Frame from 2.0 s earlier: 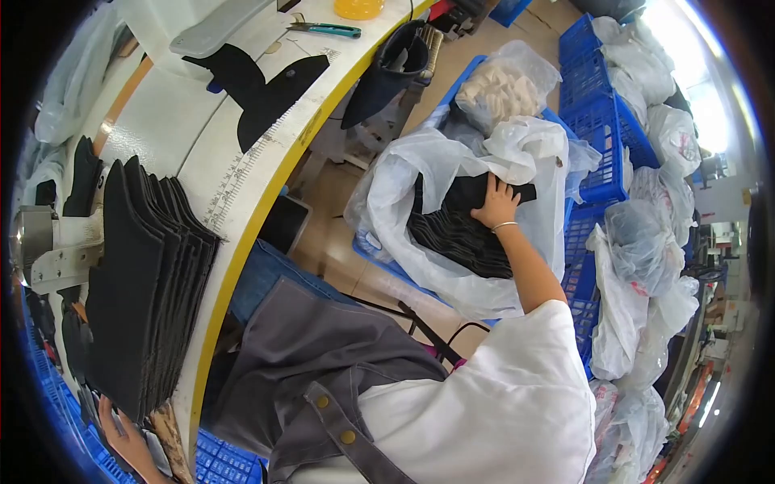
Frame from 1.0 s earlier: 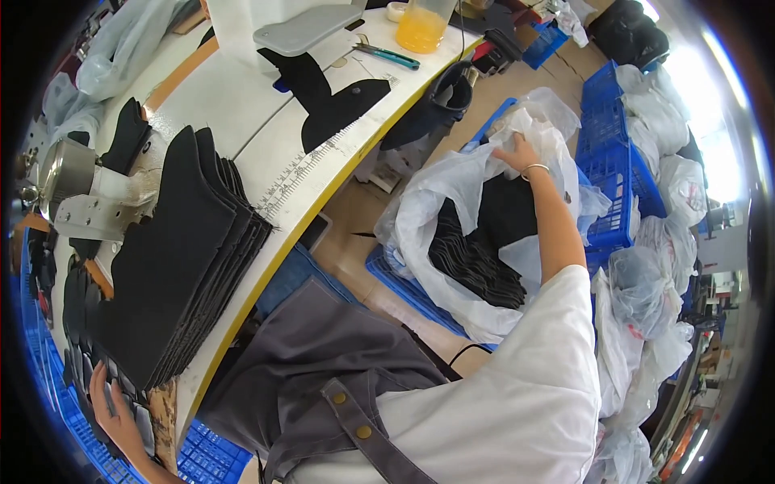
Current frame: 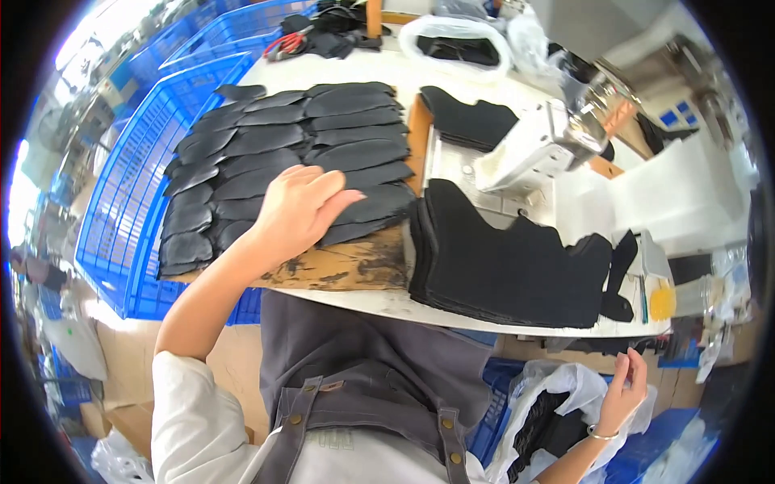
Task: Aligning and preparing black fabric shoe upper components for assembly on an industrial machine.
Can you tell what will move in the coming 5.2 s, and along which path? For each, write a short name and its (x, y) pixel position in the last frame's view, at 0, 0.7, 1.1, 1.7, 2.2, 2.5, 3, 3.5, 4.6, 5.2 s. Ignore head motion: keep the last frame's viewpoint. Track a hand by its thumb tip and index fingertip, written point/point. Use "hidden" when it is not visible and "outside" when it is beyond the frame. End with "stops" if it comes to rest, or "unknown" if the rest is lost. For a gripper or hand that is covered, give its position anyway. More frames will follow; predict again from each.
small black leaf-shaped piece: (361, 229) (364, 228) (250, 158) (261, 239) (186, 240) (189, 266) (472, 292) (538, 294) (532, 292) (524, 292)
small black leaf-shaped piece: hidden hidden (322, 178) (344, 182) stops
small black leaf-shaped piece: hidden hidden hidden (297, 228) (309, 244) (323, 253) stops
left hand: (348, 196)/(324, 198) (402, 213)/(401, 193) (229, 144)/(235, 143) (242, 214)/(243, 202) (124, 230)/(138, 218) (140, 268)/(165, 245) (460, 329)/(467, 272) (519, 305)/(491, 268) (505, 308)/(482, 271) (483, 288)/(459, 267)
right hand: (626, 360)/(628, 354) (341, 315)/(342, 271) (332, 294)/(345, 246) (307, 255)/(330, 178) (349, 261)/(343, 231) (342, 297)/(331, 230) (497, 312)/(508, 281) (539, 317)/(558, 289) (526, 323)/(558, 285) (530, 321)/(563, 284)

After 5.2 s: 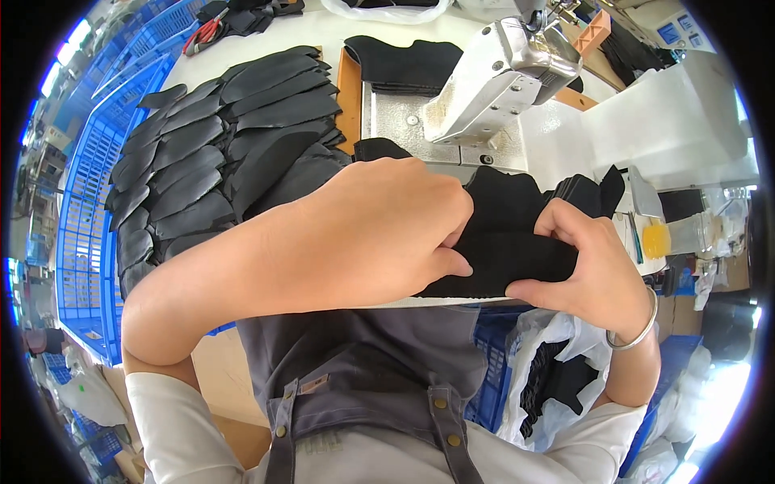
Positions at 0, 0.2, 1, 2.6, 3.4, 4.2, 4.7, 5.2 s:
small black leaf-shaped piece: (503, 260) (503, 262) (521, 261) hidden hidden hidden hidden hidden
small black leaf-shaped piece: (272, 166) (272, 166) (272, 166) (272, 166) (283, 157) (132, 177) (183, 225) (492, 250)
black fabric shoe upper: (503, 212) (503, 212) (503, 212) (297, 85) (416, 61) stops
left hand: (450, 264)/(416, 244) (445, 277)/(414, 253) (455, 301)/(514, 276) (200, 157)/(207, 70) (284, 188)/(258, 155) (118, 188)/(124, 190) (162, 242)/(169, 177) (319, 176)/(402, 184)
right hand: (515, 292)/(549, 243) (515, 293)/(550, 244) (557, 271)/(572, 273) (576, 293)/(579, 254) (541, 276)/(529, 254) (326, 180)/(310, 178) (275, 160)/(223, 88) (539, 240)/(528, 213)

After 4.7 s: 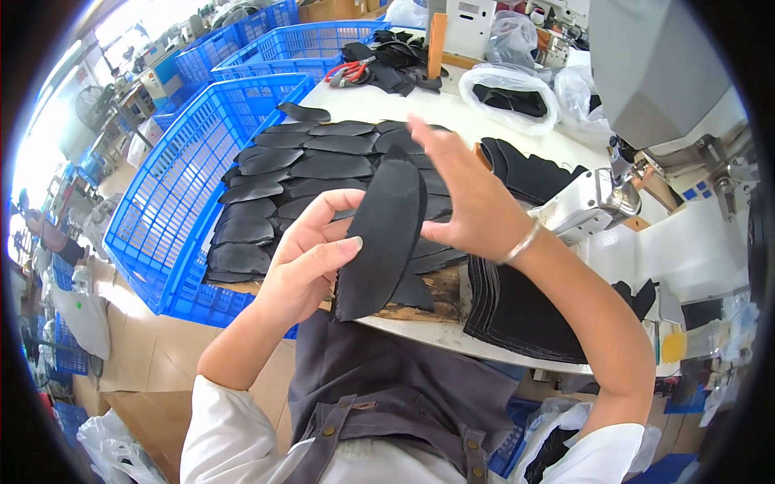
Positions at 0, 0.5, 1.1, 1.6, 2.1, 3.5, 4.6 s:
small black leaf-shaped piece: (381, 236) (571, 311) (574, 328) (567, 329) (567, 329) (573, 334) (553, 337)
left hand: (351, 239)/(365, 194) (513, 245)/(520, 263) (557, 324)/(538, 310) (544, 340)/(543, 307) (542, 339)/(545, 306) (515, 374)/(563, 322) (496, 369)/(551, 316)
right hand: (430, 217)/(416, 148) (592, 312)/(591, 293) (575, 341)/(585, 332) (574, 351)/(588, 337) (575, 348)/(590, 336) (589, 340)/(601, 343) (577, 358)/(587, 317)

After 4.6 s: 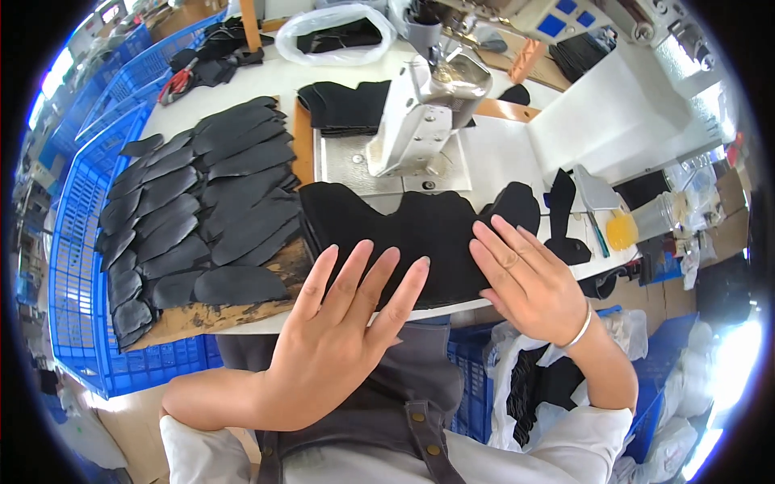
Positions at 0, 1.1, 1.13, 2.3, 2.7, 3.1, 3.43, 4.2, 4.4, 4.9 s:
small black leaf-shaped piece: (240, 286) (240, 286) (240, 286) (316, 395) (451, 272) (455, 271) (456, 273) (447, 271) (447, 271) (470, 269)
black fabric shoe upper: (424, 242) (360, 103) (351, 106) stops
left hand: (385, 338)/(413, 262) (334, 151)/(339, 120) (320, 166)/(321, 139) (288, 404)/(251, 368) (423, 284)/(389, 276) (434, 287)/(382, 264) (432, 289)/(385, 260) (399, 274)/(368, 263) (398, 280)/(376, 262) (417, 335)/(447, 275)
right hand: (487, 292)/(477, 242) (453, 298)/(455, 246) (454, 295)/(456, 248) (346, 403)/(328, 377) (476, 285)/(481, 273) (470, 295)/(488, 268) (471, 294)/(487, 265) (459, 300)/(485, 263) (459, 299)/(485, 261) (495, 273)/(517, 271)

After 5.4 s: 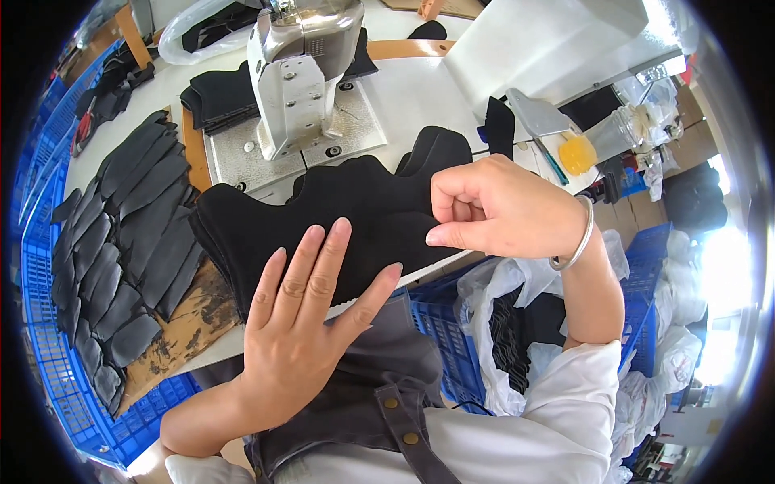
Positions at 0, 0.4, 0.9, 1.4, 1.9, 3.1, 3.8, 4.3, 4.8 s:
small black leaf-shaped piece: (387, 242) (390, 244) (348, 275) hidden hidden hidden hidden hidden hidden
small black leaf-shaped piece: hidden hidden hidden hidden (170, 256) (170, 256) (153, 264) (195, 94) (364, 242)
black fabric shoe upper: (345, 206) (345, 206) (336, 233) (230, 34) (223, 89) stops
left hand: (353, 324)/(384, 271) (349, 325)/(385, 267) (264, 305)/(251, 229) (193, 86)/(189, 57) (186, 223)/(175, 215) (138, 293)/(132, 291) (170, 335)/(159, 323) (154, 314)/(106, 285) (344, 297)/(266, 294)
right hand: (432, 241)/(460, 228) (440, 253)/(446, 195) (419, 273)/(444, 201) (371, 265)/(339, 210) (375, 254)/(345, 204) (180, 299)/(165, 289) (157, 277)/(157, 269) (181, 78)/(177, 75) (410, 245)/(394, 169)

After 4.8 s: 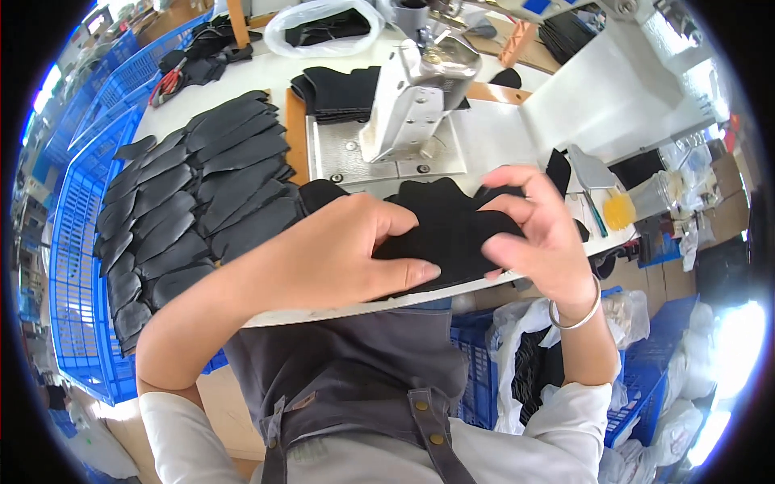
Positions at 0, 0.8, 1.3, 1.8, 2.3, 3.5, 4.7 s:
small black leaf-shaped piece: (451, 242) (454, 252) (441, 250) (442, 258) (443, 254) (467, 254) (434, 264)
left hand: (430, 280)/(365, 264) (430, 272)/(369, 252) (404, 266)/(358, 258) (401, 269)/(366, 260) (381, 277)/(399, 227) (406, 317)/(451, 264) (358, 247)/(361, 184)
right hand: (489, 249)/(483, 191) (467, 275)/(459, 221) (457, 276)/(456, 216) (457, 279)/(455, 214) (456, 274)/(457, 215) (498, 251)/(513, 218) (481, 253)/(476, 220)

